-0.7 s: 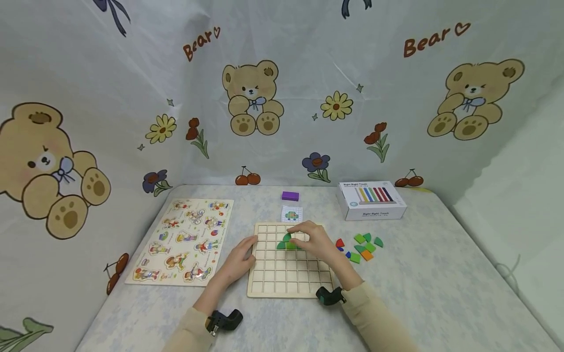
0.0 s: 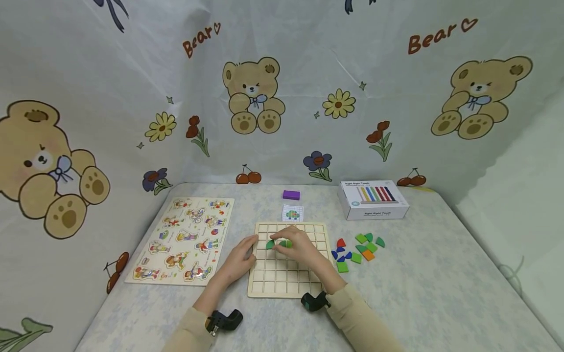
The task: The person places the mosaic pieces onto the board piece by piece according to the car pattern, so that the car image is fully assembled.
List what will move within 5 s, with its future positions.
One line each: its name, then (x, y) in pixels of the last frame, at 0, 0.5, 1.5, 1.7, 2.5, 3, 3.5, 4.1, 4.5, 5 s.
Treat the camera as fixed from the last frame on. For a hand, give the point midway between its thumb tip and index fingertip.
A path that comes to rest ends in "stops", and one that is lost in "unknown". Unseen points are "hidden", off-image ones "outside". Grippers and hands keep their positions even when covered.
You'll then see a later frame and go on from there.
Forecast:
right hand: (275, 244) (276, 250) (275, 254) (274, 255) (321, 225) (373, 229) (372, 235) (369, 235) stops

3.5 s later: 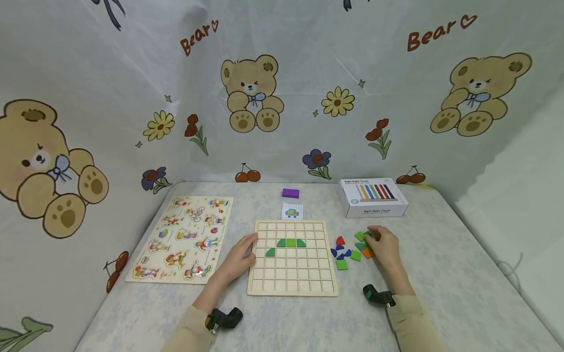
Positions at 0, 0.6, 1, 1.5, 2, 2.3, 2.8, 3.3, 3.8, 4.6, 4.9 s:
light green square tile: (360, 236) (359, 236) (358, 236) (358, 235) (358, 236) (359, 235) (358, 235) (357, 229) (343, 223) (300, 228) (291, 234)
right hand: (371, 233) (368, 233) (367, 234) (365, 235) (365, 237) (366, 235) (366, 235) (364, 228) (349, 223) (306, 229) (296, 234)

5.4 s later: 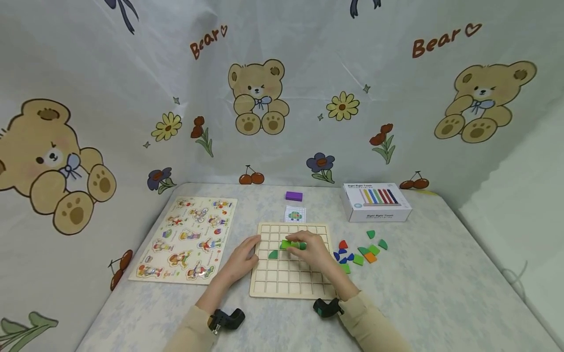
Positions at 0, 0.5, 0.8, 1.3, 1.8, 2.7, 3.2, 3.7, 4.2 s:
right hand: (290, 245) (286, 253) (286, 255) (286, 256) (286, 255) (335, 236) (374, 245) (376, 257) (372, 257)

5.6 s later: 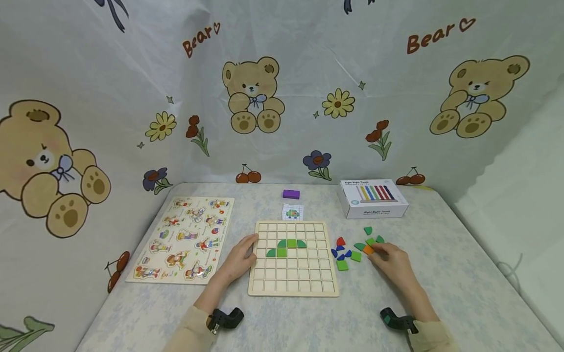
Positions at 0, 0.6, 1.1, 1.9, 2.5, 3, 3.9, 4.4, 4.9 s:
orange square tile: (368, 250) (364, 242) (338, 232) (297, 242) (292, 251) stops
right hand: (376, 252) (371, 242) (345, 233) (302, 243) (297, 252) (296, 253) (296, 252) (319, 235) (346, 231)

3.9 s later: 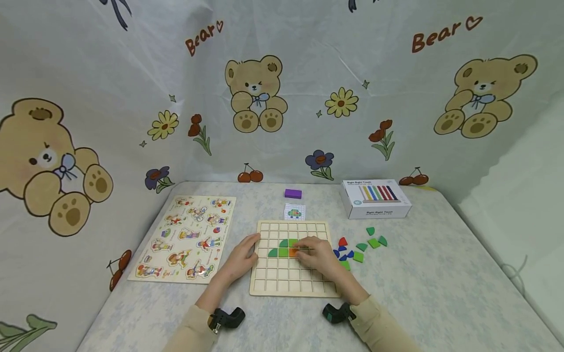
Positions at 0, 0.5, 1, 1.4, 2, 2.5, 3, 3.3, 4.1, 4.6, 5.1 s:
red quarter-circle tile: (343, 242) (343, 242) (343, 242) (343, 242) (344, 240) (345, 239) (346, 238) (347, 237) (322, 231) (307, 239) (303, 250)
right hand: (298, 252) (321, 235) (348, 231) (348, 237) (350, 237) (348, 239) (348, 239) (349, 237) (323, 230) (307, 239) (303, 250)

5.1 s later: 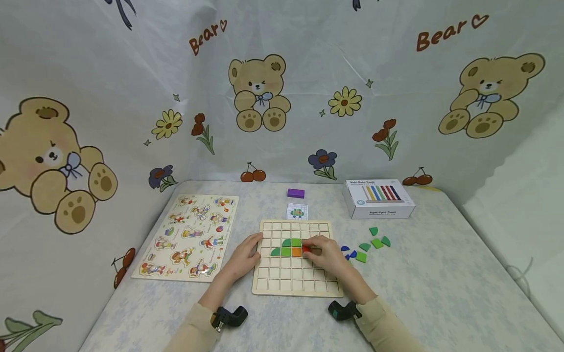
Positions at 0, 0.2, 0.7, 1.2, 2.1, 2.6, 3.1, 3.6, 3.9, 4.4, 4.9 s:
dark green quarter-circle tile: (374, 231) (374, 231) (374, 231) (374, 231) (374, 231) (374, 231) (373, 231) (374, 231) (374, 231) (368, 224) (341, 225)
right hand: (305, 250) (305, 251) (304, 252) (305, 253) (350, 219) (388, 219) (380, 227) (377, 229) (376, 229) (370, 223) (343, 225)

